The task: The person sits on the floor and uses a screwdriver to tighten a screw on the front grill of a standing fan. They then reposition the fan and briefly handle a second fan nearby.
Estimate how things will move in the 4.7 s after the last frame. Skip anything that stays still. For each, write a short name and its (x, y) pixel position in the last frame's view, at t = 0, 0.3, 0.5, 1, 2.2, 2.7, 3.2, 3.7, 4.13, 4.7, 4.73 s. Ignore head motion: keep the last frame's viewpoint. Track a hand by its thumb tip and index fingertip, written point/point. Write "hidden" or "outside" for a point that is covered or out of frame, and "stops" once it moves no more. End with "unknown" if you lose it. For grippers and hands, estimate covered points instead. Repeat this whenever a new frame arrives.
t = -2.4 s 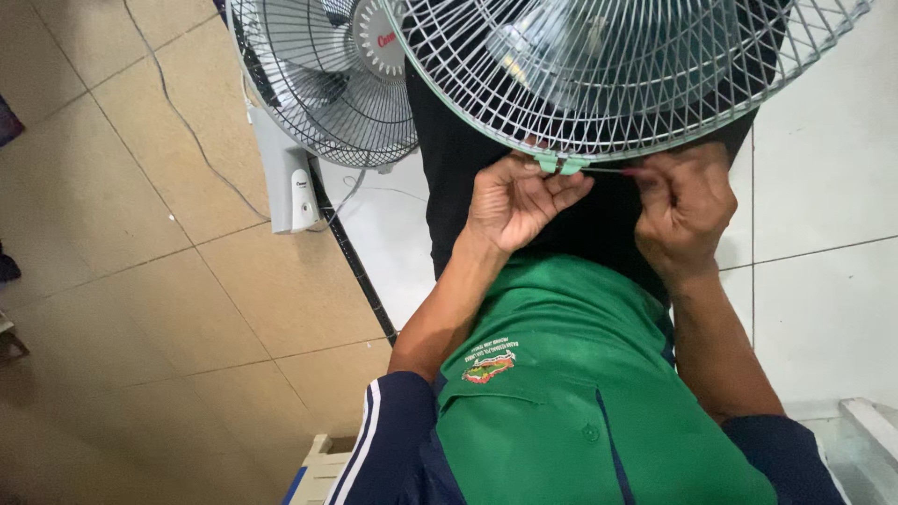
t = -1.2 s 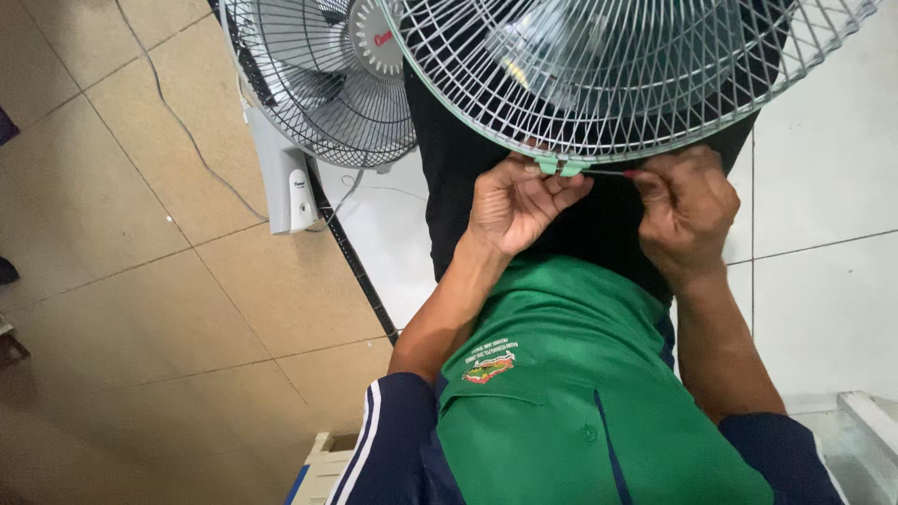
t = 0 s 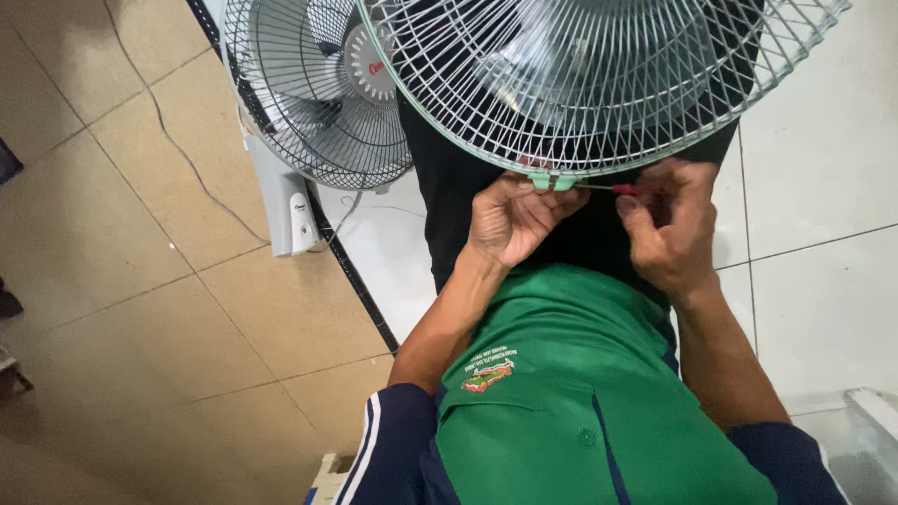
left hand: (528, 184)/(546, 164) (529, 185)/(549, 162) (531, 186)/(549, 160) (530, 186)/(549, 165) (523, 180)/(547, 160) (528, 181)/(544, 154) (526, 182)/(542, 153) (527, 184)/(538, 166) (519, 183)/(517, 167) (533, 186)/(522, 173) (538, 187)/(523, 174)
right hand: (630, 188)/(640, 179) (623, 172)/(629, 181) (624, 187)/(636, 183) (622, 173)/(626, 174) (624, 177)/(633, 178) (623, 187)/(641, 182) (627, 192)/(649, 176) (632, 187)/(645, 178) (624, 187)/(633, 195) (620, 186)/(624, 191) (621, 186)/(622, 192)

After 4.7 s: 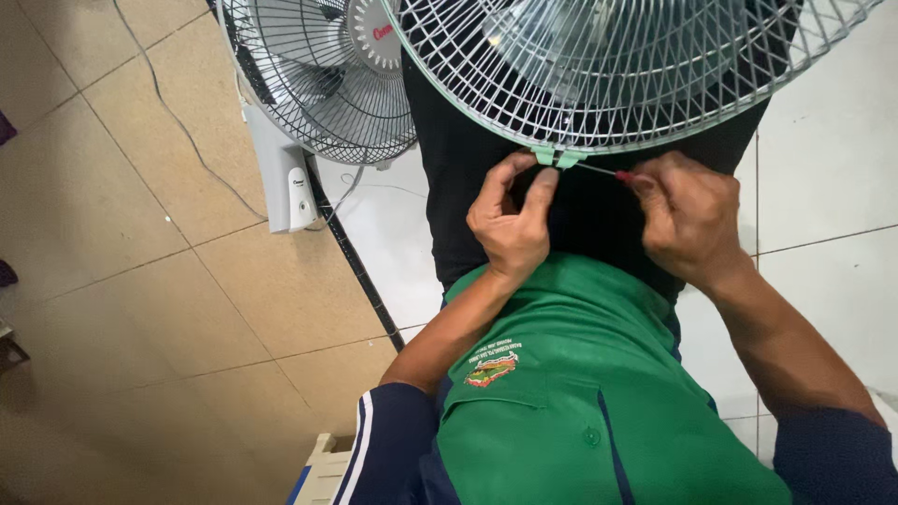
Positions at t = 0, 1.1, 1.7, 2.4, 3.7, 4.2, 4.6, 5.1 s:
right hand: (636, 171)/(637, 178) (626, 176)/(638, 178) (619, 171)/(632, 176) (624, 169)/(629, 174) (616, 178)/(628, 170) (614, 176)/(631, 171) stops

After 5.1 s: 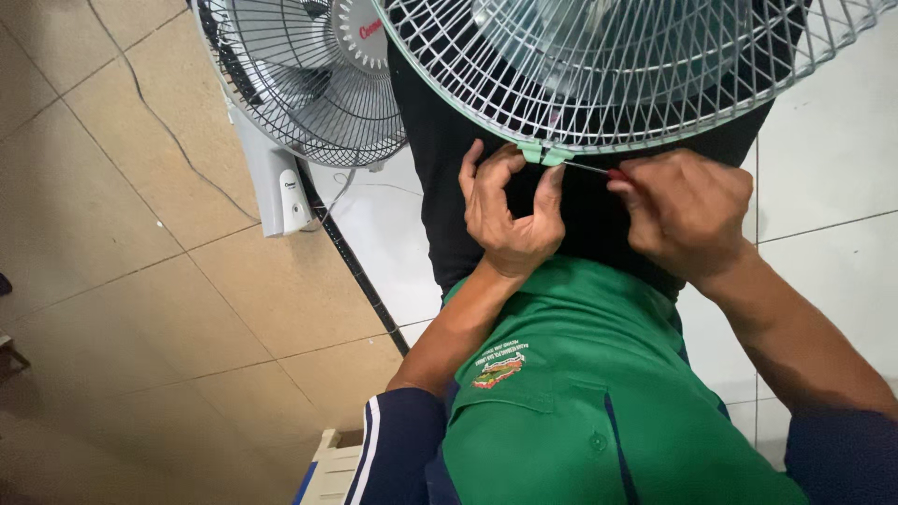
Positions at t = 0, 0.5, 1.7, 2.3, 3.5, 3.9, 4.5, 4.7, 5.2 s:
mint-green Maspion standing fan: (610, 43) (617, 45) (621, 50) (624, 42) outside outside outside outside (633, 18)
red-handled screwdriver: (615, 174) (624, 176) (627, 181) (633, 183) (662, 188) (668, 186) (668, 182) stops
left hand: (560, 163)/(524, 158) (525, 157)/(519, 140) (533, 164)/(525, 153) (526, 155)/(530, 141) (548, 155)/(555, 140) (563, 161)/(571, 141) (565, 160)/(571, 141) (561, 163)/(564, 145) (563, 166)/(564, 140)
right hand: (611, 174)/(630, 171) (626, 178)/(642, 172) (626, 179)/(643, 184) (631, 183)/(648, 181) (652, 194)/(675, 188) (661, 188)/(686, 184) (664, 187)/(683, 191) (665, 182)/(684, 190) (666, 175)/(679, 178)

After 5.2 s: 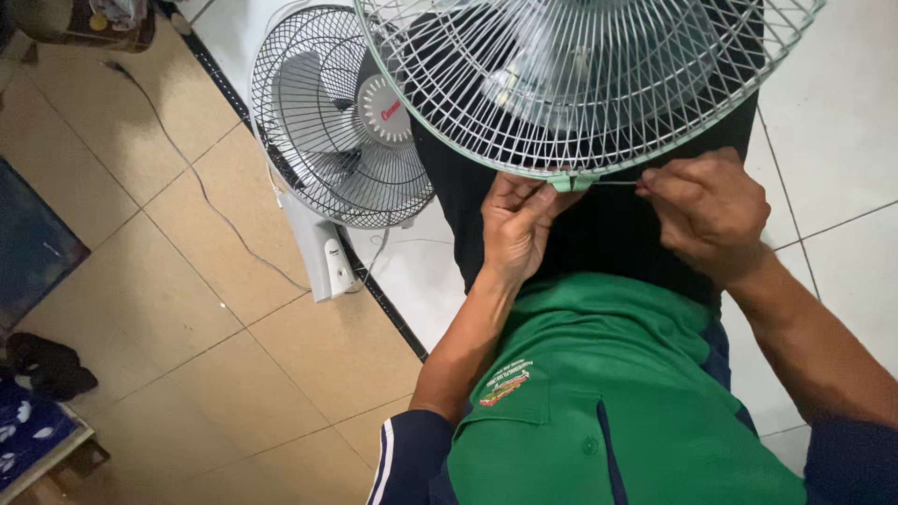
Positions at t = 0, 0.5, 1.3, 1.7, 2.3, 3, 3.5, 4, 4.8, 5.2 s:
mint-green Maspion standing fan: (582, 59) (581, 64) (573, 70) (572, 75) (571, 76) (574, 90) outside outside outside outside
red-handled screwdriver: (640, 184) (651, 177) (630, 159) (617, 154) (628, 148) (631, 155) outside outside outside outside
left hand: (549, 187)/(546, 165) (551, 189)/(555, 162) (544, 192)/(545, 162) (546, 194)/(548, 160) (549, 196)/(552, 165) (552, 201)/(556, 173) (469, 169)/(478, 155) outside (413, 34)/outside (423, 52)/outside
right hand: (641, 181)/(648, 181) (652, 185)/(653, 189) (625, 186)/(641, 187) (629, 190)/(644, 187) (633, 182)/(653, 183) (633, 190)/(653, 190) (865, 86)/(838, 107) outside outside outside

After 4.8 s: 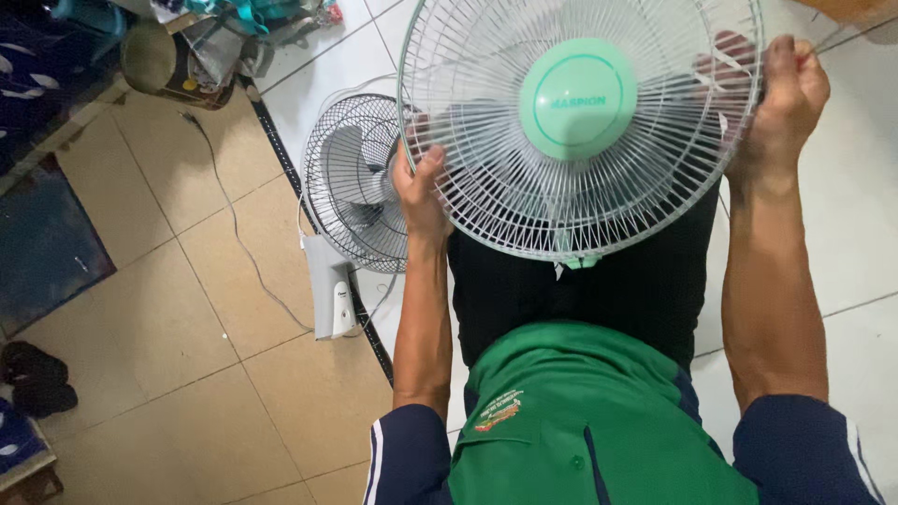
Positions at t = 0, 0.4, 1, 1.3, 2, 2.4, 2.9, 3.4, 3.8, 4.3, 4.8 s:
mint-green Maspion standing fan: (578, 118) (552, 117) (556, 112) (586, 102) (563, 130) (532, 171) (540, 108) (606, 136) (613, 164) (590, 142) (587, 121)
red-handled screwdriver: (812, 49) (807, 82) (724, 53) (743, 21) outside outside outside hidden hidden hidden hidden
left hand: (435, 152)/(429, 119) (441, 164)/(431, 125) (453, 142)/(450, 112) (467, 118)/(458, 92) (479, 93)/(464, 75) (431, 131)/(427, 121) (431, 118)/(425, 105) (454, 159)/(451, 124) (449, 160)/(451, 119) (430, 111)/(445, 98) (429, 115)/(437, 89)
right hand: (783, 50)/(759, 70) (767, 99)/(759, 107) (686, 102)/(688, 101) (729, 72)/(728, 67) (641, 96)/(641, 90) (643, 96)/(642, 89) (672, 115)/(671, 107) (778, 109)/(777, 93) (822, 154)/(757, 141) (837, 78)/(731, 64) (817, 61)/(721, 41)

